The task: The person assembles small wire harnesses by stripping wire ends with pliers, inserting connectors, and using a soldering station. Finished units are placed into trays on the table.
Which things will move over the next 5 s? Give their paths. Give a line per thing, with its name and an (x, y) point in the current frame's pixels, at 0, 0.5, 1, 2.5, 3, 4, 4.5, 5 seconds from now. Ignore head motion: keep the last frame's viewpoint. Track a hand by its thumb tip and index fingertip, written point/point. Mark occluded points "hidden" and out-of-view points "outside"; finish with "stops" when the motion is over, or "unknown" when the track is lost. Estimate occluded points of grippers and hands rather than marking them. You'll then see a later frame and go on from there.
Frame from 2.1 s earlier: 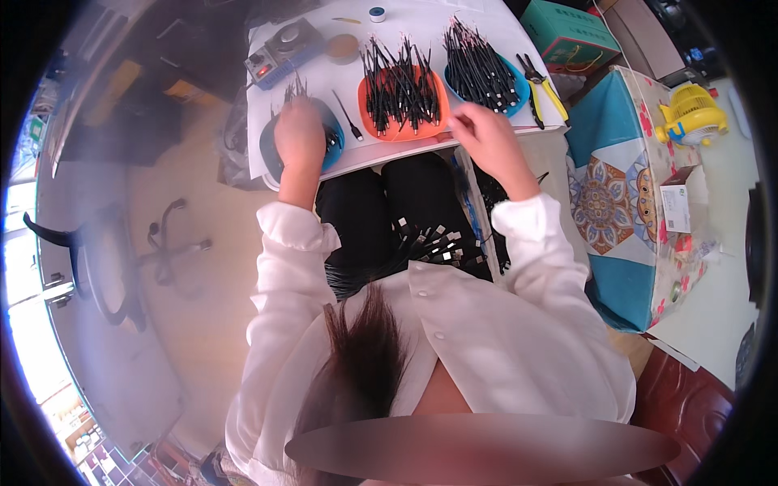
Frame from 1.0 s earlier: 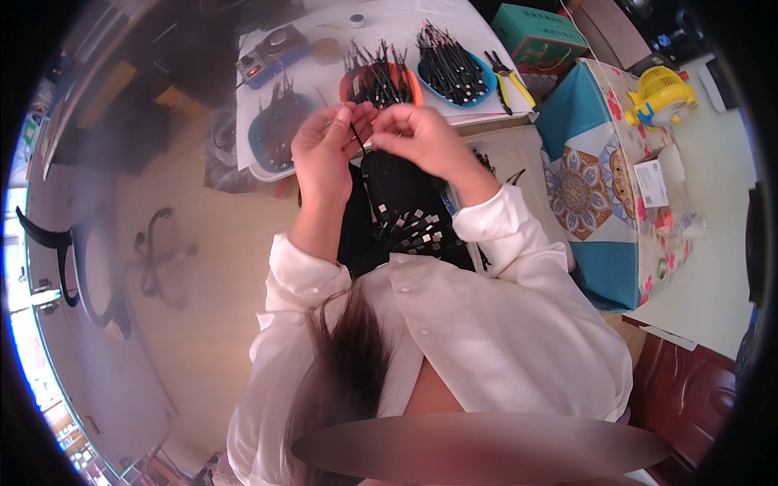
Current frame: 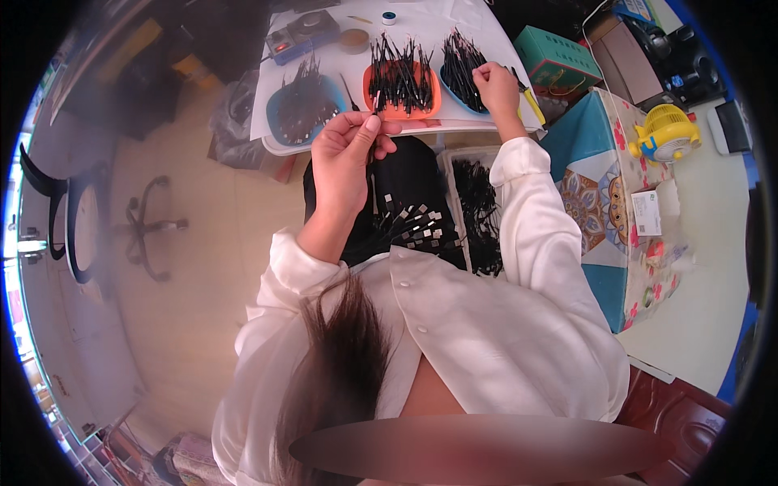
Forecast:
bunch of short black connector cables: (371, 148) (372, 184) (374, 220) (363, 229) (369, 228) (360, 218) (362, 221) (380, 231)
short black connector cable: (481, 73) (422, 120) (419, 150) (406, 169) (387, 172) hidden hidden hidden
left hand: (372, 119)/(380, 119) (372, 161)/(379, 164) (369, 188)/(381, 191) (366, 210)/(371, 214) (365, 215)/(374, 205) (362, 200)/(363, 185) (363, 205)/(375, 198) (381, 227)/(394, 219)
right hand: (472, 70)/(479, 74) (393, 134)/(386, 124) (386, 174)/(385, 164) (377, 198)/(378, 189) (380, 198)/(373, 199) (394, 190)/(389, 174) (385, 194)/(375, 190) (396, 206)/(389, 201)

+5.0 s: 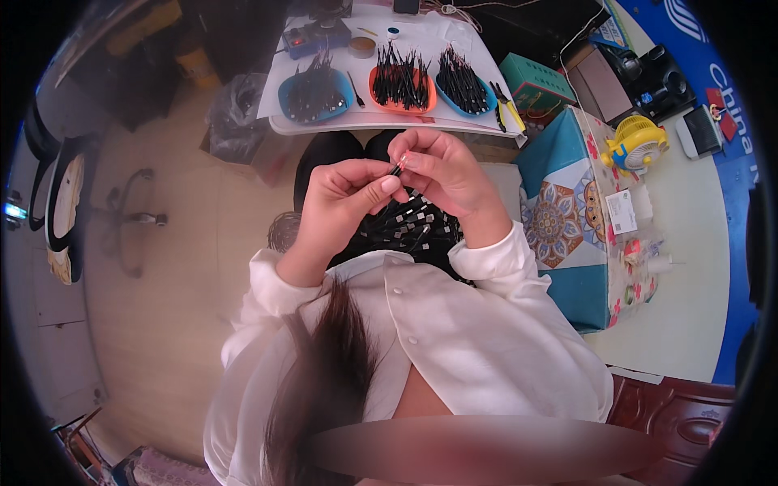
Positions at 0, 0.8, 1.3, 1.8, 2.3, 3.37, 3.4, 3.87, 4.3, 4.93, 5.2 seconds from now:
bunch of short black connector cables: (389, 182) (346, 170) (234, 245) (284, 260) (306, 245) (325, 197) (328, 197) (340, 199) (351, 212) (360, 219) (360, 217)
long black USB cable: hidden hidden (347, 221) (341, 270) (358, 271) (379, 256) (379, 257) (378, 257) (371, 259) stops
left hand: (391, 178)/(403, 173) (345, 166)/(355, 161) (211, 218)/(220, 209) (257, 231)/(266, 228) (275, 214)/(286, 213) (326, 180)/(338, 175) (327, 178)/(339, 172) (340, 184)/(351, 175) (352, 196)/(364, 195) (365, 211)/(378, 212) (367, 207)/(379, 208)
right hand: (408, 156)/(400, 155) (347, 197)/(348, 197) (358, 221)/(361, 219) (374, 267)/(377, 261) (411, 280)/(409, 273) (359, 175)/(361, 171) (358, 176)/(360, 171) (362, 173)/(361, 169) (372, 177)/(362, 174) (375, 188)/(367, 194) (371, 193)/(369, 196)

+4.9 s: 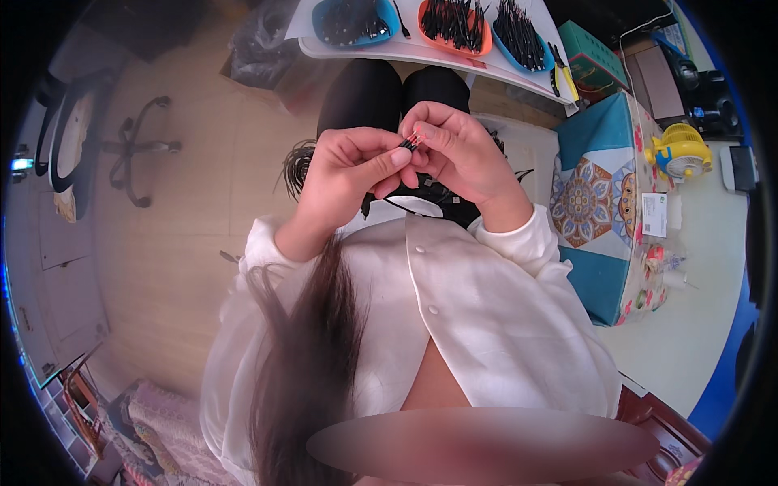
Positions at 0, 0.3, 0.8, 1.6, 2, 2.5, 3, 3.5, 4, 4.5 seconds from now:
left hand: (403, 151)/(417, 154) (405, 146)/(419, 149) (408, 142)/(420, 150) (409, 148)/(420, 153) (412, 146)/(420, 156) (409, 151)/(413, 160) (407, 160)/(414, 169) (412, 170)/(415, 157) (409, 168)/(410, 160) (412, 172)/(413, 167)
right hand: (418, 126)/(408, 131) (413, 131)/(408, 133) (412, 128)/(405, 118) (415, 126)/(398, 117) (413, 128)/(401, 116) (416, 127)/(430, 138) (441, 168)/(432, 144) (438, 164)/(439, 157) (439, 167)/(441, 150) (441, 160)/(436, 157)

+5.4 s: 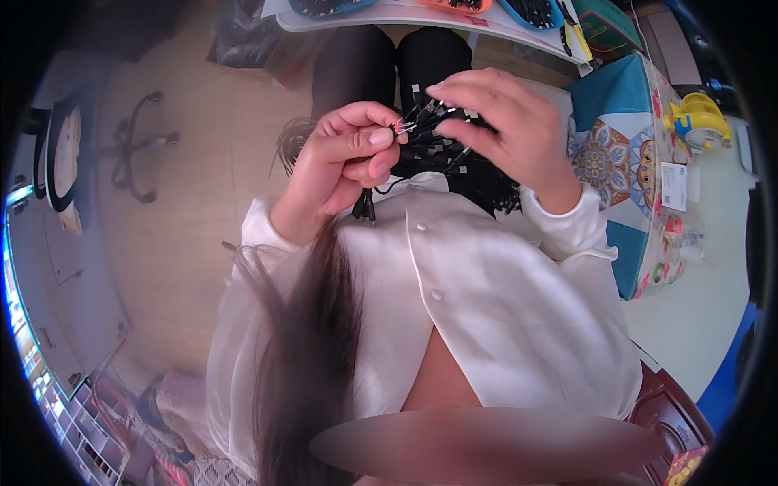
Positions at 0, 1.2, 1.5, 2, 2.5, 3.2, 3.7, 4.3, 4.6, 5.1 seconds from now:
bunch of short black connector cables: (381, 148) (397, 155) (399, 153) (389, 144) (382, 109) (384, 115) stops
yellow-handled wire stripper pliers: (570, 29) (570, 29) (570, 29) (570, 29) (568, 35) (471, 150) (458, 157) stops
left hand: (381, 130)/(395, 129) (402, 149)/(409, 141) (400, 146)/(408, 134) (393, 135)/(398, 125) (381, 105)/(388, 99) (387, 109)/(395, 99) (394, 118)/(401, 105) stops
right hand: (444, 124)/(441, 91) (442, 149)/(441, 139) (438, 143)/(446, 138) (516, 53)/(518, 43) (557, 47)/(571, 41) (489, 203)/(444, 170) (479, 205)/(438, 178) (464, 193)/(439, 174) (466, 196)/(440, 174) (471, 199)/(435, 166)

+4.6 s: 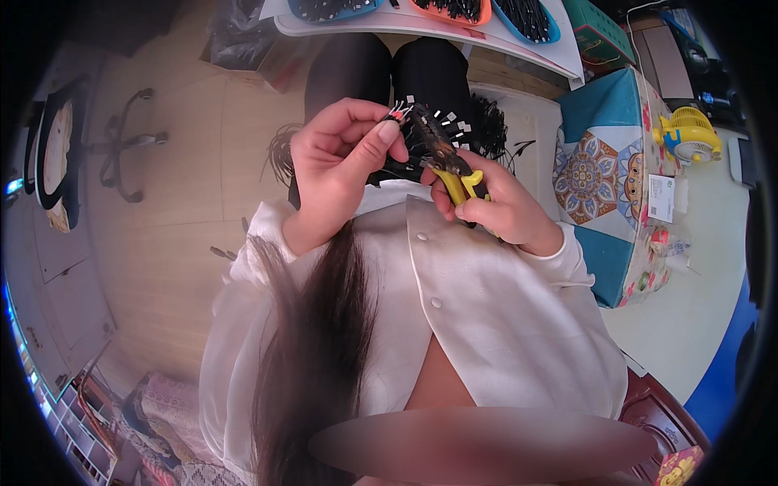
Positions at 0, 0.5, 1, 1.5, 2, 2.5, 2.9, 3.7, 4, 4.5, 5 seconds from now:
bunch of short black connector cables: (382, 131) (383, 132) (386, 136) (383, 130) (393, 134) (386, 129) (377, 115) (380, 115) (380, 115) (383, 111) (352, 119)
yellow-handled wire stripper pliers: (452, 169) (451, 170) (451, 167) (451, 167) (499, 110) (485, 111) (439, 157) (436, 159) (435, 158) (435, 154) (516, 125)
left hand: (389, 127)/(394, 116) (390, 126)/(397, 119) (392, 127)/(400, 122) (384, 118)/(396, 116) (394, 124)/(404, 123) (393, 118)/(403, 112) (386, 113)/(386, 101) (391, 112)/(387, 102) (392, 113)/(389, 102) (396, 110)/(392, 99) (357, 110)/(365, 101)
right hand: (458, 210)/(433, 187) (464, 213)/(428, 179) (456, 198)/(435, 175) (453, 203)/(435, 188) (443, 127)/(452, 96) (440, 129)/(443, 104) (439, 200)/(410, 173) (428, 198)/(409, 176) (427, 192)/(412, 177) (429, 185)/(416, 171) (506, 111)/(495, 99)

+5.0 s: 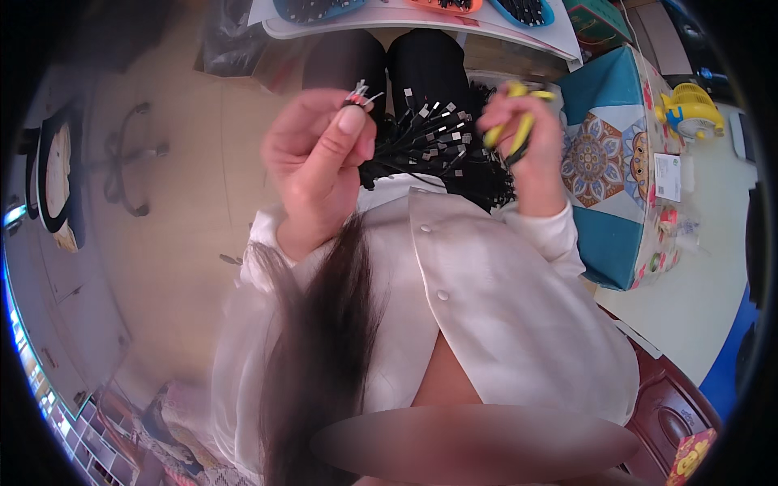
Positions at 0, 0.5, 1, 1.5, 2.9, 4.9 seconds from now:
bunch of short black connector cables: (348, 119) (364, 105) (386, 113) (394, 129) (406, 155) (402, 143)
long black USB cable: (419, 181) (420, 174) (420, 169) (415, 178) (420, 199) hidden
yellow-handled wire stripper pliers: (517, 112) (502, 96) (561, 35) (567, 26) stops
left hand: (353, 110)/(360, 100) (363, 100)/(370, 92) (384, 104)/(394, 105) (393, 115)/(403, 116) (406, 142)/(416, 137) (417, 143)/(425, 137)
right hand: (505, 98)/(493, 86) (495, 122)/(484, 99) (546, 30)/(565, 31) (444, 134)/(432, 82) (448, 147)/(452, 133) (457, 153)/(462, 129)

